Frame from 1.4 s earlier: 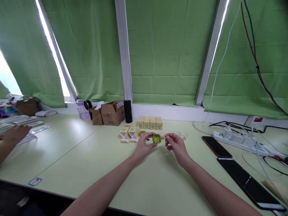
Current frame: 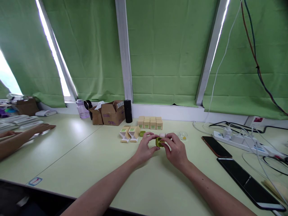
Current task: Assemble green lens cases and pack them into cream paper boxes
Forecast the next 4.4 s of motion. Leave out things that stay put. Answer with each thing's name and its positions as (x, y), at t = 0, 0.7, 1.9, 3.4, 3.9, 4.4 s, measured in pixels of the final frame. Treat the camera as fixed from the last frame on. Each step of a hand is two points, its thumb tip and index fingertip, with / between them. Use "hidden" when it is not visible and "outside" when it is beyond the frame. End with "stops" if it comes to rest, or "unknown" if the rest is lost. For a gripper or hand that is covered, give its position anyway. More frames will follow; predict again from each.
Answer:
left hand: (158, 148)/(160, 138) (160, 149)/(161, 139) (158, 147)/(159, 137) (156, 142)/(156, 144) (156, 141)/(155, 143) (155, 140)/(154, 143)

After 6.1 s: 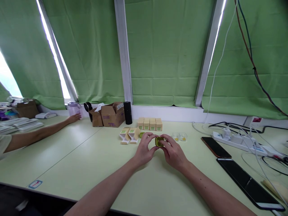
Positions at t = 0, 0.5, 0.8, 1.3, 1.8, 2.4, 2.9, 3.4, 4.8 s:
green lens case lid: (159, 142) (159, 141) (161, 139) (161, 141) (158, 143) (152, 136) (150, 134) (151, 134) (156, 140)
small gold ring-handle stem: hidden hidden hidden (159, 144) (156, 143) hidden hidden hidden (152, 139)
left hand: (158, 146)/(159, 137) (158, 146)/(159, 137) (156, 145)/(158, 135) (155, 146)/(161, 137) (158, 147)/(160, 138) (154, 139)/(152, 133) (151, 137)/(150, 130) (152, 139)/(150, 130) (157, 146)/(157, 136)
right hand: (164, 146)/(157, 142) (164, 146)/(157, 143) (164, 143)/(162, 137) (164, 138)/(162, 142) (165, 138)/(163, 144) (165, 140)/(163, 136) (162, 135)/(160, 133) (166, 137)/(163, 136) (162, 141)/(160, 141)

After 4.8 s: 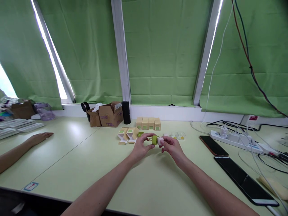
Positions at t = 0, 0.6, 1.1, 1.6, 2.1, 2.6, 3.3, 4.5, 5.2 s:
left hand: (155, 146)/(155, 136) (156, 148)/(156, 138) (157, 149)/(157, 138) (159, 147)/(158, 134) (158, 142)/(158, 135) (158, 143)/(162, 137) (159, 141)/(159, 135) (158, 140)/(158, 133) (160, 141)/(160, 136)

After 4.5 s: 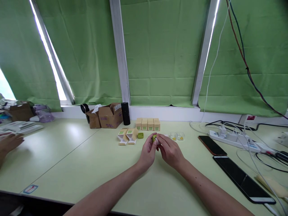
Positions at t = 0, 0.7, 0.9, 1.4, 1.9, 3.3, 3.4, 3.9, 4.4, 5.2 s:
green lens case lid: (154, 139) (153, 140) (153, 140) (153, 140) (153, 140) (157, 140) (158, 141) (157, 142) (156, 141) (139, 132)
small gold ring-handle stem: hidden hidden hidden hidden hidden hidden (158, 144) (155, 141) (153, 140) hidden
white lens holder basket: (156, 141) (155, 142) (154, 142) (154, 142) (154, 142) (160, 137) (160, 137) hidden hidden (143, 131)
left hand: (157, 140)/(157, 134) (159, 142)/(159, 137) (160, 142)/(159, 137) (159, 141)/(159, 136) (160, 141)/(159, 136) (152, 145)/(158, 136) (152, 145)/(159, 136) (156, 147)/(158, 136) (157, 147)/(156, 138) (141, 131)/(141, 134)
right hand: (161, 144)/(156, 136) (159, 145)/(153, 138) (159, 145)/(153, 138) (159, 144)/(153, 138) (159, 145)/(153, 138) (161, 139)/(160, 135) (162, 139)/(159, 137) (163, 137)/(161, 145) (164, 138)/(161, 144) (156, 146)/(153, 144)

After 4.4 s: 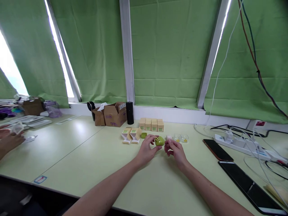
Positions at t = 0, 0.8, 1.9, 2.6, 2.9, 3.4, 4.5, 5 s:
green lens case lid: (160, 141) (143, 132) (145, 133) (148, 133) (148, 134) (151, 135) (157, 140) (159, 140)
white lens holder basket: hidden (147, 131) (149, 133) (151, 134) (152, 135) (154, 137) (160, 144) (161, 144)
clear lens case cup: (177, 139) (177, 139) (178, 135) (165, 143) (164, 142) (161, 144) stops
left hand: (161, 147)/(160, 138) (145, 131)/(145, 134) (146, 132)/(147, 135) (149, 133)/(150, 136) (150, 134)/(151, 137) (153, 136)/(154, 139) (159, 142)/(160, 142) (157, 140)/(156, 136)
right hand: (168, 139)/(165, 145) (159, 146)/(156, 145) (179, 138)/(177, 132) (169, 138)/(164, 136) (163, 145)/(165, 136) (159, 149)/(162, 141) (163, 146)/(161, 140) (163, 145)/(163, 138)

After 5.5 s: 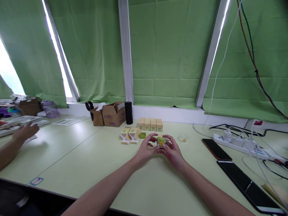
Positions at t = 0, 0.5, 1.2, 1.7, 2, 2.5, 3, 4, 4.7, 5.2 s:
green lens case lid: (161, 140) (163, 140) (161, 142) (158, 142) (157, 146) stops
small gold ring-handle stem: (161, 136) (163, 138) hidden hidden hidden (157, 144) (157, 144) (157, 144) hidden hidden
clear lens case cup: (161, 145) (163, 143) (162, 145) (159, 145) (157, 151) stops
cream paper box: (134, 135) (134, 135) (134, 135) (134, 135) (134, 135) (134, 135) (132, 132) (142, 123) (168, 131) (170, 133)
left hand: (161, 147)/(158, 136) (159, 143)/(158, 135) (161, 148)/(159, 137) (158, 145)/(158, 139) (157, 150)/(158, 144) (150, 140)/(149, 137) (139, 139)/(138, 138) (146, 136)/(150, 128) (161, 153)/(170, 146) (157, 145)/(157, 137)
right hand: (164, 144)/(164, 137) (168, 140)/(164, 138) (164, 145)/(166, 136) (165, 142)/(166, 137) (168, 140)/(168, 137) (168, 140)/(168, 137) (167, 140)/(167, 138) (166, 140)/(167, 137) (167, 138)/(166, 134) (167, 140)/(169, 136)

